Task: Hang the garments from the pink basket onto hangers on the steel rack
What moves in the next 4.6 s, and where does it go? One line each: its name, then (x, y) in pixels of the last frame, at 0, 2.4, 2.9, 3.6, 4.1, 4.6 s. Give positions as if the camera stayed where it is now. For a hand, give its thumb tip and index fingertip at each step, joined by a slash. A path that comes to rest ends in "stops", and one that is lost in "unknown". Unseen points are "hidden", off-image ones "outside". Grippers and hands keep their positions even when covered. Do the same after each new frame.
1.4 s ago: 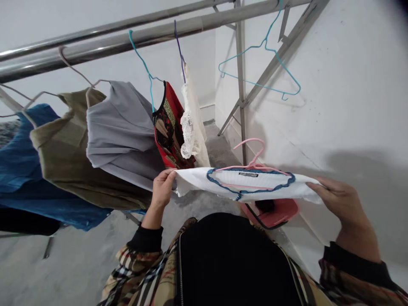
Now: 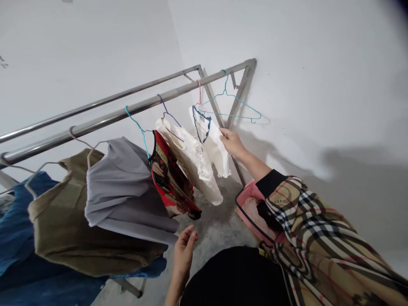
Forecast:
white top with blue trim: (212, 143) (216, 134) stops
sheer white garment: (252, 211) (259, 201) (232, 217) (224, 198) (241, 204) (240, 203)
left hand: (195, 232)/(193, 227) (236, 224)/(235, 230) unknown
right hand: (220, 137)/(212, 130) (261, 200)/(256, 197) (243, 238)/(239, 234) (233, 205)/(229, 197) (242, 181)/(240, 180) (244, 179)/(238, 174)

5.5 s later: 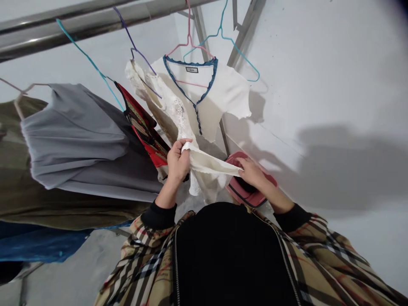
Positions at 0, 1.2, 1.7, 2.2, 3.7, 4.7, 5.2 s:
sheer white garment: (209, 170) (228, 179) (221, 180) (220, 175) (216, 180) (197, 204) (198, 197)
teal hanger: (221, 47) (221, 47) (221, 47) (221, 47) (221, 47) (221, 54) (266, 104)
left hand: (188, 148)/(192, 142) (205, 183)/(205, 180) (193, 165)/(191, 166) (189, 163)/(187, 164) (185, 165)/(185, 165) (198, 192)/(198, 194) (190, 179)/(190, 181)
right hand: (240, 169)/(234, 159) (255, 158)/(251, 152) (249, 170)/(242, 165) (252, 163)/(245, 156) (251, 173)/(254, 175) (242, 63)/(236, 68) (265, 140)/(259, 142)

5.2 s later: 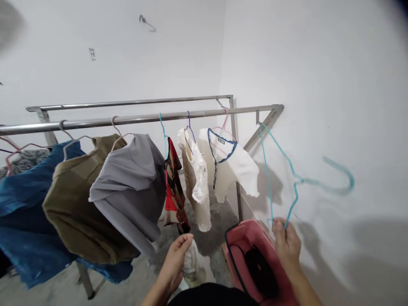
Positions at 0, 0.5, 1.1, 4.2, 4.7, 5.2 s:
sheer white garment: (194, 265) (197, 239) (192, 237) outside outside outside
teal hanger: (286, 180) (263, 215) (234, 259) (142, 283) (111, 287) (94, 291)
left hand: (194, 237)/(193, 239) (194, 218)/(194, 208) (218, 265)/(228, 251) outside outside outside

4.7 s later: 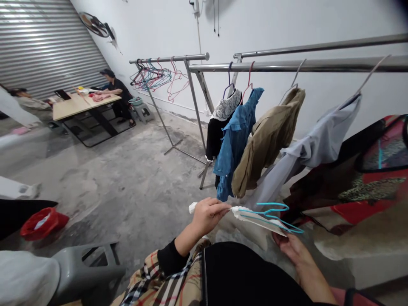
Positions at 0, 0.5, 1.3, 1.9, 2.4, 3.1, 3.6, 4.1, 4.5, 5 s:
sheer white garment: (245, 224) (241, 221) (245, 219) (252, 208) (258, 220) (258, 220) (262, 224) (264, 224) (265, 224) (260, 225)
teal hanger: (263, 217) (255, 209) (248, 206) (250, 197) (258, 201) (255, 197) (266, 215) (248, 190) (255, 190) (262, 198)
left hand: (228, 209)/(230, 207) (221, 203)/(223, 201) (218, 202)/(221, 202) (223, 194)/(224, 193) (230, 198)/(231, 197) (228, 194)/(229, 192) (232, 202)/(235, 202) (227, 193)/(226, 191) (231, 192)/(231, 190) (236, 196)/(236, 195)
right hand: (279, 227)/(279, 224) (277, 231)/(278, 225) (287, 225)/(285, 219) (293, 221)/(286, 213) (306, 228)/(292, 223) (306, 231)/(295, 225) (302, 224)/(290, 221) (336, 232)/(316, 229) (334, 232)/(323, 236) (306, 236)/(299, 232)

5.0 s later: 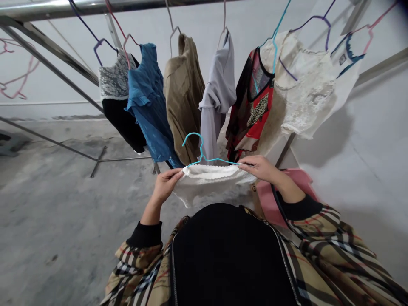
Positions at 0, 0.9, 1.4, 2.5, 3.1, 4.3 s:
sheer white garment: (212, 181) (224, 181) (234, 189) (210, 172) (200, 184) (243, 189)
teal hanger: (203, 160) (213, 163) (223, 168) (208, 169) (187, 168) (255, 180)
left hand: (183, 173)/(184, 171) (194, 173)/(198, 171) (200, 179)/(202, 175) (226, 174)/(219, 169) (190, 184)/(190, 179) (220, 180)/(217, 172)
right hand: (239, 166)/(235, 166) (249, 173)/(245, 174) (262, 176)/(256, 178) (229, 189)/(221, 182) (241, 182)/(234, 181) (256, 178)/(247, 182)

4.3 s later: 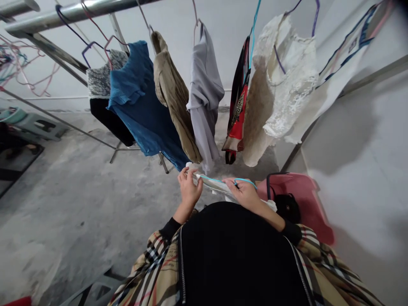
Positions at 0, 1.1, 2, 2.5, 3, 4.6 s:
sheer white garment: (217, 190) (226, 188) (209, 184) (208, 181) (208, 182) (214, 181)
teal hanger: (226, 183) (249, 174) (254, 180) (258, 183) (237, 180) (236, 169)
left hand: (199, 178)/(196, 170) (204, 176)/(206, 176) (202, 172)/(203, 175) (201, 170)/(202, 172) (218, 180)/(220, 180) (202, 176)/(205, 171)
right hand: (226, 181)/(220, 183) (262, 165)/(252, 175) unknown

